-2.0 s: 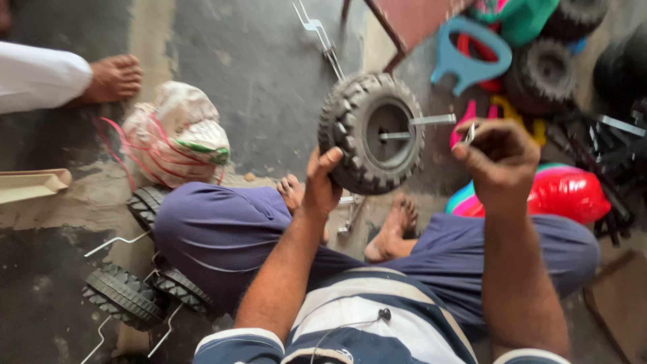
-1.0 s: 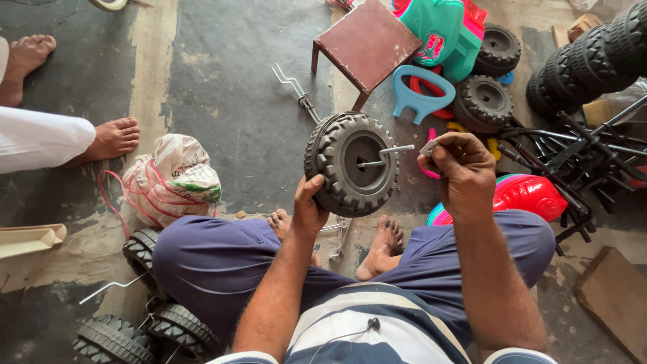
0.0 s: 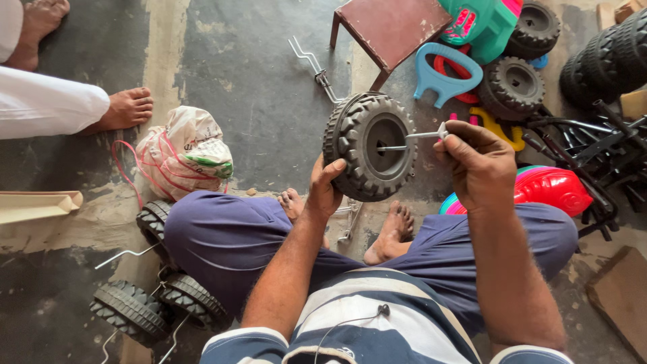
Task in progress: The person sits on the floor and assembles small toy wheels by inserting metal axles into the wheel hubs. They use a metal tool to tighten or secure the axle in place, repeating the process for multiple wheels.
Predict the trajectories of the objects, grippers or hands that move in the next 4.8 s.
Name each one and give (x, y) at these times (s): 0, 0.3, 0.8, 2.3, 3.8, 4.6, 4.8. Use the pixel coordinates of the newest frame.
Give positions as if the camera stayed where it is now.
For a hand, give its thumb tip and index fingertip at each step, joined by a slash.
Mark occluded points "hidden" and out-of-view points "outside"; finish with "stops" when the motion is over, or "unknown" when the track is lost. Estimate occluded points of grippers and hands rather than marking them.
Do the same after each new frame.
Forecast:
black toy wheel with bent metal axle: (370, 147) (371, 147) (383, 152) (385, 165) (354, 145) (382, 153) (384, 149)
square metal washer: (443, 132) (414, 144) (393, 155) (393, 163) (364, 148) (393, 157) (394, 153)
left hand: (339, 162)/(349, 143) (342, 163)/(349, 140) (339, 162)/(359, 146) (332, 163)/(362, 157) (326, 163)/(331, 149) (347, 166)/(358, 150) (342, 160)/(361, 146)
right hand: (452, 138)/(451, 126) (432, 146)/(431, 134) (401, 164)/(407, 148) (395, 173)/(414, 112) (402, 163)/(403, 158) (418, 157)/(424, 150) (415, 162)/(431, 128)

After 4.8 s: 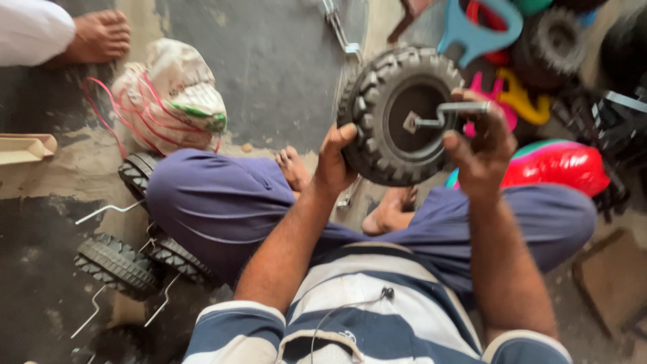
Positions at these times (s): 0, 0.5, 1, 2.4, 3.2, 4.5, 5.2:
black toy wheel with bent metal axle: (400, 116) (403, 114) (402, 114) (66, 228) (119, 185) (85, 186) (94, 181)
square metal washer: (411, 122) (414, 120) (412, 119) (100, 237) hidden (130, 207) (126, 192)
small metal wrench: hidden hidden hidden (322, 158) (194, 149) (229, 146) (248, 179)
small metal nut: hidden hidden hidden hidden (161, 201) (133, 208) (132, 194)
left hand: (349, 125)/(372, 110) (349, 123)/(375, 108) (345, 122)/(370, 105) (1, 263)/(17, 196) (70, 151)/(15, 86) (10, 165)/outside (22, 144)/outside
right hand: (437, 139)/(464, 97) (438, 132)/(466, 119) (420, 129)/(442, 117) (325, 158)/(326, 156) (222, 118)/(194, 120) (247, 156)/(250, 173) (246, 178)/(256, 169)

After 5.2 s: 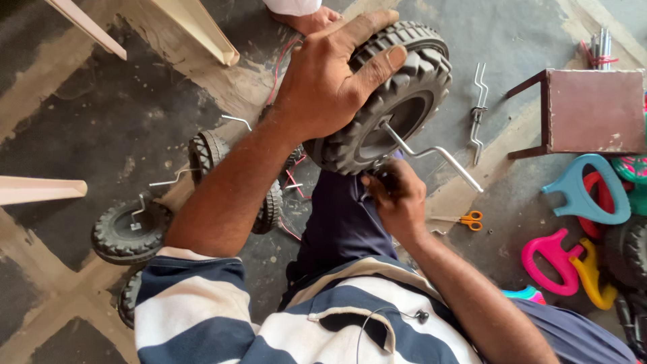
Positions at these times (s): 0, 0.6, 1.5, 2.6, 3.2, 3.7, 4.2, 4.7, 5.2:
black toy wheel with bent metal axle: (379, 101) (391, 118) (390, 102) (396, 113) (384, 112) (390, 118) (393, 124) (402, 116) (397, 112)
square metal washer: (384, 121) (386, 126) (389, 133) hidden (387, 134) hidden hidden hidden hidden
small metal wrench: (368, 182) (415, 141) (392, 154) (424, 141) (421, 139) (417, 138) (419, 150) (419, 158) (423, 153)
small metal nut: (385, 125) (387, 129) (390, 134) hidden (389, 137) hidden hidden hidden (400, 141)
left hand: (401, 58)/(393, 14) (426, 85)/(421, 40) (404, 72)/(398, 28) (420, 91)/(416, 40) (405, 74)/(399, 33) (418, 87)/(414, 40) (423, 100)/(421, 50) (411, 104)/(410, 52) (398, 88)/(394, 44)
right hand: (368, 180)/(381, 180) (452, 141)/(435, 135) (406, 160)/(400, 174) (449, 135)/(469, 147) (440, 170)/(434, 155) (444, 143)/(440, 133) (424, 148)/(463, 152) (423, 158)/(457, 159) (429, 157)/(455, 164)

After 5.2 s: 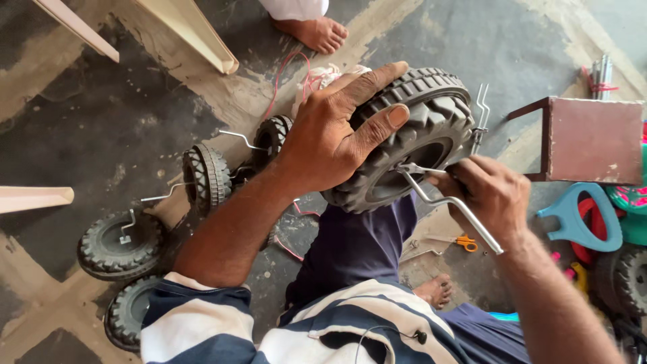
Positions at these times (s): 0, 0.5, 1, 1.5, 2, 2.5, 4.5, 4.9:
black toy wheel with bent metal axle: (400, 140) (406, 128) (406, 142) (412, 144) (418, 146) (400, 142) (261, 150) (329, 132)
square metal washer: hidden hidden (404, 166) hidden hidden hidden (263, 165) (339, 154)
small metal wrench: (425, 171) (418, 167) (444, 177) (422, 175) (441, 175) (402, 182) (411, 243) (411, 243)
small metal nut: (402, 169) (404, 169) (406, 170) hidden hidden hidden (265, 167) (310, 160)
left hand: (403, 118)/(401, 69) (409, 121)/(400, 72) (415, 115)/(412, 65) (440, 126)/(435, 72) (427, 135)/(425, 82) (402, 121)/(395, 76) (277, 119)/(268, 70) (318, 129)/(302, 74)
right hand: (430, 176)/(456, 184) (422, 174)/(427, 192) (440, 178)/(461, 182) (458, 165)/(484, 179) (436, 174)/(469, 173) (413, 197)/(408, 204) (420, 247)/(424, 242) (470, 256)/(463, 260)

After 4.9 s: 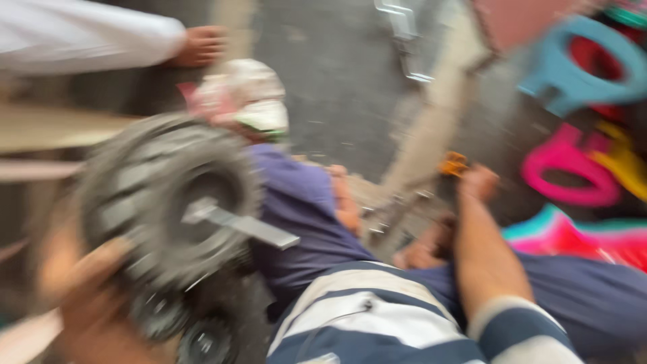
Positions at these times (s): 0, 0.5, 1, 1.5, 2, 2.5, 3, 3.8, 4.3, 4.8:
black toy wheel with bent metal axle: (170, 202) (164, 194) (175, 197) (166, 209) (175, 205) (185, 204) (186, 204) (170, 206) (208, 198) (208, 194)
square metal washer: (199, 211) (189, 204) (200, 208) (190, 221) (199, 217) hidden hidden (192, 230) hidden hidden
small metal wrench: (376, 207) (376, 207) (376, 207) (376, 207) hidden hidden hidden hidden (156, 300) (169, 278)
small metal nut: (186, 229) (194, 204) (203, 209) (193, 222) hidden hidden hidden hidden hidden hidden
small metal nut: (446, 175) (325, 195) (333, 203) (276, 195) (208, 219) hidden hidden (197, 234) hidden hidden
left hand: (133, 226)/(105, 173) (112, 228)/(109, 156) (128, 230)/(136, 147) (129, 235)/(133, 154) (139, 232)/(131, 151) (150, 237)/(149, 153) (156, 237)/(130, 171) (150, 217)/(105, 135) (193, 176)/(164, 121) (195, 173)/(166, 116)
right hand: (476, 162)/(472, 169) (330, 197)/(333, 186) (324, 214)/(330, 199) (264, 207)/(263, 193) (280, 199)/(289, 162) (254, 223)/(260, 190) (238, 219)/(232, 196) (392, 155)/(381, 146) (297, 168)/(282, 161) (283, 168)/(302, 155)

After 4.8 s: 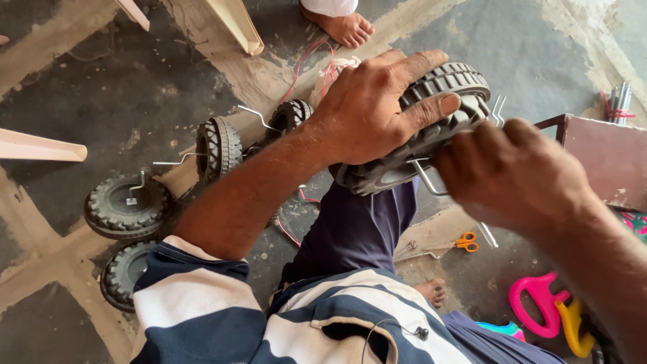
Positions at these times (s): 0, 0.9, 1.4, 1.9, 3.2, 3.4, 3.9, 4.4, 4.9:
black toy wheel with bent metal axle: (412, 127) (418, 129) (418, 133) (425, 136) (416, 133) (419, 133) (431, 137) (443, 123) (442, 134)
small metal wrench: (425, 159) (447, 155) (443, 158) (444, 164) (426, 160) (430, 158) (436, 167) (428, 161) (462, 167)
left hand: (452, 107)/(441, 56) (455, 107)/(442, 58) (455, 118)/(446, 64) (459, 124)/(452, 70) (445, 107)/(443, 60) (450, 105)/(446, 62) (447, 128)/(442, 68) (439, 113)/(436, 68) (474, 110)/(469, 59)
right hand: (447, 154)/(468, 156) (456, 160)/(489, 160) (445, 158)/(480, 162) (451, 169)/(488, 171) (435, 158)/(455, 157) (442, 162)/(471, 163) (432, 173)/(474, 163) (430, 153)/(450, 154) (460, 176)/(488, 175)

